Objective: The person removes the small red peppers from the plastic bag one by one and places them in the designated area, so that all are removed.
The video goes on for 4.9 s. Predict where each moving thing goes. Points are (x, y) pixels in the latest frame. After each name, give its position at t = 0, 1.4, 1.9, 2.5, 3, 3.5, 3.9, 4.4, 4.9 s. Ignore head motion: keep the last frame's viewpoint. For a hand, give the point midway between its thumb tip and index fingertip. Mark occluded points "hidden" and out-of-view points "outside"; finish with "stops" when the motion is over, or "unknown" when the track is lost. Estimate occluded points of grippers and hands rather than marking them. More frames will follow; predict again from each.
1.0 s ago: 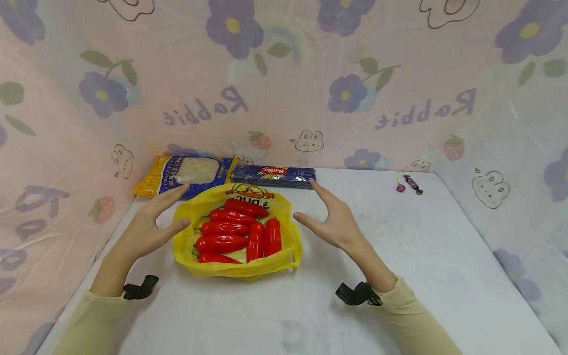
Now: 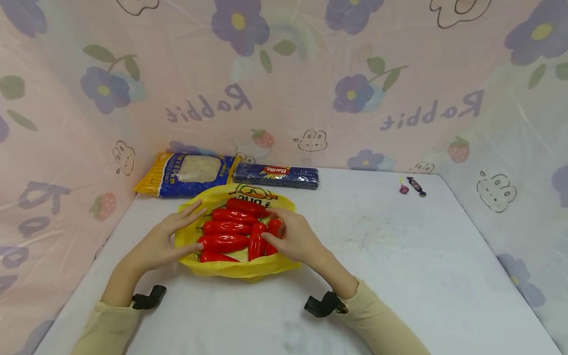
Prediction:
small red pepper: (274, 234) (275, 235) (273, 237) (266, 240) (262, 245) (277, 228) (298, 208) (316, 197) (328, 197)
right hand: (265, 224) (272, 232) (273, 228) (265, 228) (258, 231) (274, 212) (297, 193) (318, 181) (331, 185)

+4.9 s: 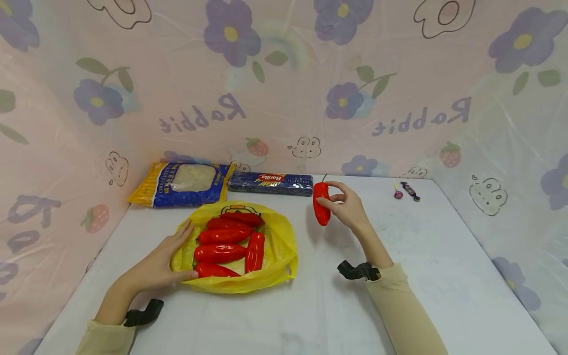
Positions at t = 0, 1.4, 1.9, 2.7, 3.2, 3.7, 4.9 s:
small red pepper: (321, 203) (322, 213) stops
right hand: (325, 191) (327, 201) (327, 201) (333, 197) (311, 192) (277, 208) (255, 243)

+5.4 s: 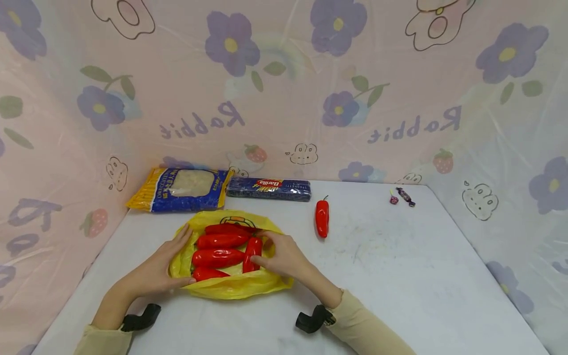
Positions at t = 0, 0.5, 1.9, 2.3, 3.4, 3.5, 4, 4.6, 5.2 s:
small red pepper: (252, 254) (250, 255) (248, 257) (249, 253) (297, 217) (303, 216) (329, 214) (343, 218) (347, 219)
right hand: (255, 249) (249, 250) (246, 249) (247, 241) (301, 200) (306, 200) (333, 199) (348, 204) (351, 207)

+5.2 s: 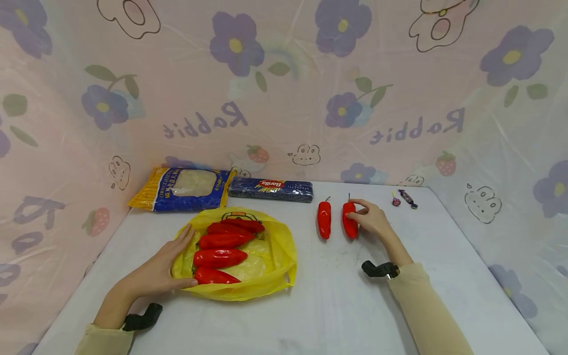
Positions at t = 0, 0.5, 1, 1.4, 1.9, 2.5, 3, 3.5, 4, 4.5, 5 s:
right hand: (353, 208) (353, 206) (355, 206) (356, 201) (330, 198) (284, 215) (233, 249) (217, 277) (215, 288) (218, 286) (223, 279)

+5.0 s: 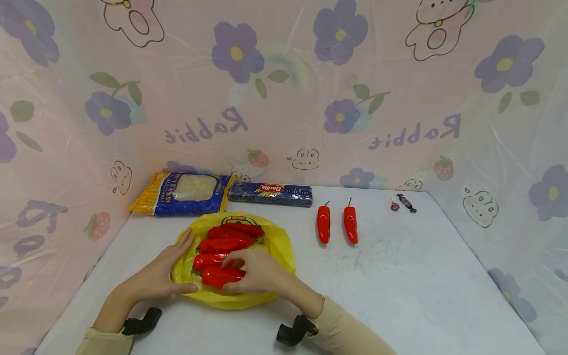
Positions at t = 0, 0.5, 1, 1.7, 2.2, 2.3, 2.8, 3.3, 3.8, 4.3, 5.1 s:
small red pepper: (223, 277) (235, 263) (250, 244) (306, 227) (355, 220) (361, 222) (374, 225) (375, 224) stops
right hand: (223, 282) (238, 267) (252, 248) (309, 221) (361, 216) (368, 217) (381, 221) (382, 220) (382, 220) (385, 219) (350, 211)

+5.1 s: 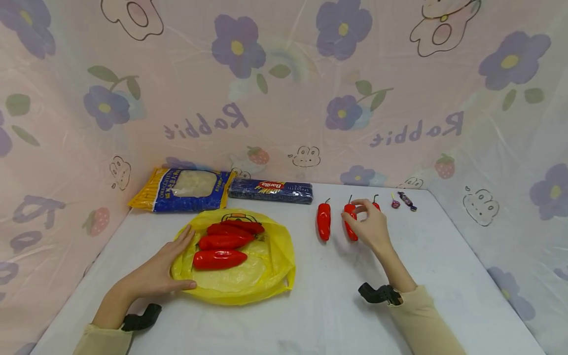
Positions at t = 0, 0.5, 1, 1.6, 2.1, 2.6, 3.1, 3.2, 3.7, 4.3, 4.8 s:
small red pepper: (219, 259) (219, 259) (219, 259) (214, 261) (214, 264) (215, 265) (217, 264) (221, 263) (241, 255) (285, 235) (322, 227)
right hand: (351, 209) (275, 234) (220, 262) (211, 271) (215, 268) (216, 269) (218, 266) (222, 266) (243, 258) (288, 236) (327, 225)

